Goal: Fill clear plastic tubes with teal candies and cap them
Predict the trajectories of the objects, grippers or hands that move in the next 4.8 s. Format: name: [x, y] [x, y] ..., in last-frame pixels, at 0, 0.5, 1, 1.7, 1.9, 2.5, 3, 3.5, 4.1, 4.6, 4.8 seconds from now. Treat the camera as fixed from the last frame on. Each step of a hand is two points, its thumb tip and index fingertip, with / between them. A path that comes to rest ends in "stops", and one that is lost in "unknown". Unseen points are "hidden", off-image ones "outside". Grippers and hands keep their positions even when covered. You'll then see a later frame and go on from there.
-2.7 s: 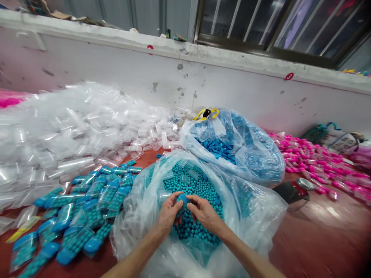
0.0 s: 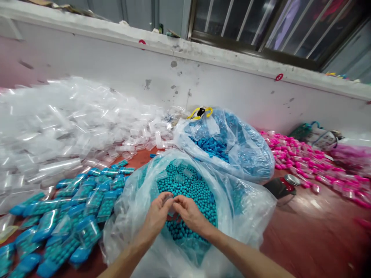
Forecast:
clear plastic tube: [170, 205] [169, 199] [180, 197] [179, 202] [179, 203] [177, 204] [174, 206] [178, 209] stops
blue tube cap: hidden hidden hidden [192, 191] [190, 200] hidden hidden [182, 198] [179, 200] [180, 203] [181, 202]
left hand: [173, 198]/[172, 194] [172, 206]/[173, 201] [185, 205]/[186, 197] [187, 203]/[184, 202] [186, 202]/[183, 198] [184, 200]/[181, 198] [180, 202]/[177, 202] [184, 204]/[182, 200] [183, 203]/[180, 195] [184, 204]/[181, 198] [184, 205]/[182, 199]
right hand: [174, 203]/[171, 207] [193, 184]/[190, 182] [184, 183]/[180, 189] [194, 187]/[193, 186] [196, 198]/[194, 197] [195, 195]/[191, 190] [191, 201]/[189, 201] [186, 203]/[178, 197] [186, 205]/[180, 210] [188, 209]/[182, 212] [190, 211]/[183, 203]

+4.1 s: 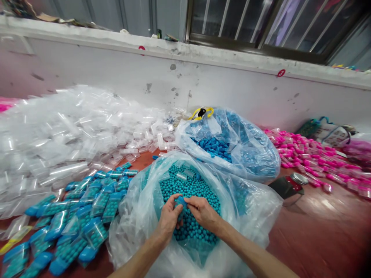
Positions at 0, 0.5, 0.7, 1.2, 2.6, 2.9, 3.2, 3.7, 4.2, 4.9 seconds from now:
clear plastic tube: hidden hidden hidden hidden [166, 177] [176, 196] [169, 197] [176, 200] [178, 200] [177, 204]
left hand: [185, 204]/[182, 196] [186, 204]/[184, 199] [186, 205]/[184, 199] [186, 202]/[184, 196] [176, 189]/[172, 187] [177, 193]/[176, 191] [170, 202]/[170, 203] [185, 197]/[183, 197] [185, 198]/[183, 198] [185, 202]/[183, 206]
right hand: [188, 206]/[183, 211] [190, 209]/[185, 213] [192, 211]/[185, 204] [180, 225]/[179, 195] [179, 190]/[178, 179] [183, 194]/[178, 194] [177, 178]/[174, 176] [185, 175]/[178, 185] [197, 179]/[198, 176] [193, 187]/[194, 187]

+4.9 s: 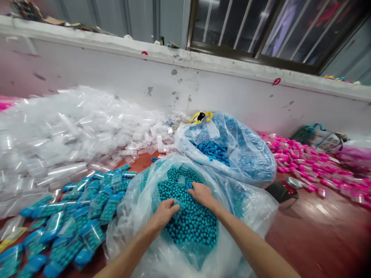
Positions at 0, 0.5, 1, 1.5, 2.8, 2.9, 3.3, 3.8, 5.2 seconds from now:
clear plastic tube: [176, 205] [175, 205] [177, 206] [177, 211] [175, 210] [175, 211] [176, 209] [177, 213] hidden
left hand: [183, 204]/[181, 208] [181, 201]/[178, 204] [182, 202]/[183, 196] [183, 206]/[184, 204] [181, 203]/[179, 198] [180, 204]/[179, 198] [181, 204]/[178, 195] [183, 204]/[181, 201] unknown
right hand: [191, 190]/[192, 189] [185, 200]/[178, 192] [187, 201]/[183, 196] [186, 202]/[184, 202] [185, 210]/[178, 205] [188, 209]/[181, 202] [181, 211]/[177, 203] [172, 225]/[174, 198] [198, 227]/[197, 200]

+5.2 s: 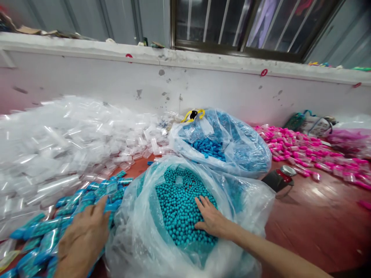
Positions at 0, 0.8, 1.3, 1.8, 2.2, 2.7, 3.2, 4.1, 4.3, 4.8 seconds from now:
clear plastic tube: [179, 181] [176, 179] [171, 190] [175, 193] [179, 201] [177, 200] [177, 204] [172, 212] [174, 212] [178, 215]
right hand: [198, 226]/[196, 199] [192, 191]/[195, 182] [193, 181]/[193, 177] [180, 175]/[176, 183] [201, 185]/[198, 182] unknown

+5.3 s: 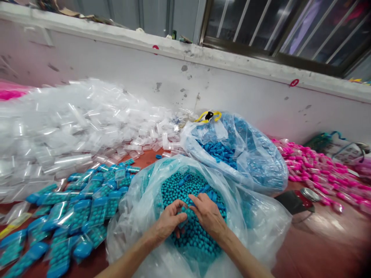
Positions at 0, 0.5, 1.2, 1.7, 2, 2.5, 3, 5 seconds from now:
clear plastic tube: [183, 216] [185, 219] [186, 222] [187, 222] [184, 221] [191, 222] [188, 229] hidden
blue tube cap: [191, 205] [191, 211] [189, 211] [187, 212] [187, 211] [191, 211] [187, 216] hidden
left hand: [191, 214]/[187, 210] [190, 215]/[189, 211] [193, 214]/[191, 207] [192, 214]/[189, 208] [192, 212]/[189, 207] [196, 217]/[193, 201] [195, 216]/[193, 216] [169, 176]/[171, 174]
right hand: [193, 206]/[188, 197] [196, 218]/[189, 208] [196, 217]/[189, 221] [195, 219]/[187, 219] [198, 216]/[195, 206] [181, 250]/[190, 203] [176, 247]/[185, 209] [183, 182]/[174, 179]

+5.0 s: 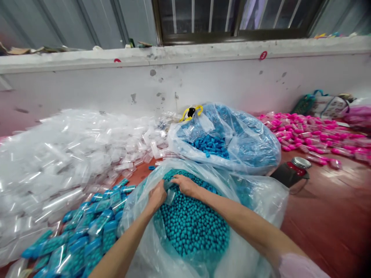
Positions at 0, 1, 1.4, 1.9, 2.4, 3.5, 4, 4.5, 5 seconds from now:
clear plastic tube: [169, 193] [179, 206] [185, 215] [181, 214] [184, 219] [183, 231] [181, 237] [181, 235] [179, 241]
blue tube cap: hidden hidden hidden hidden [185, 208] [185, 220] [183, 225] [179, 222] [175, 226]
left hand: [164, 187]/[167, 184] [186, 210]/[185, 211] [186, 214]/[188, 210] [183, 211]/[184, 212] [184, 214]/[185, 214] [189, 224]/[188, 212] [185, 229]/[186, 216] [184, 225]/[183, 213] [179, 226]/[182, 223]
right hand: [179, 188]/[170, 188] [185, 190]/[184, 196] [193, 202]/[192, 206] [203, 196]/[199, 195] [191, 207]/[185, 206] [193, 225]/[183, 219] [192, 224]/[188, 210] [179, 259]/[177, 212] [172, 256]/[172, 219]

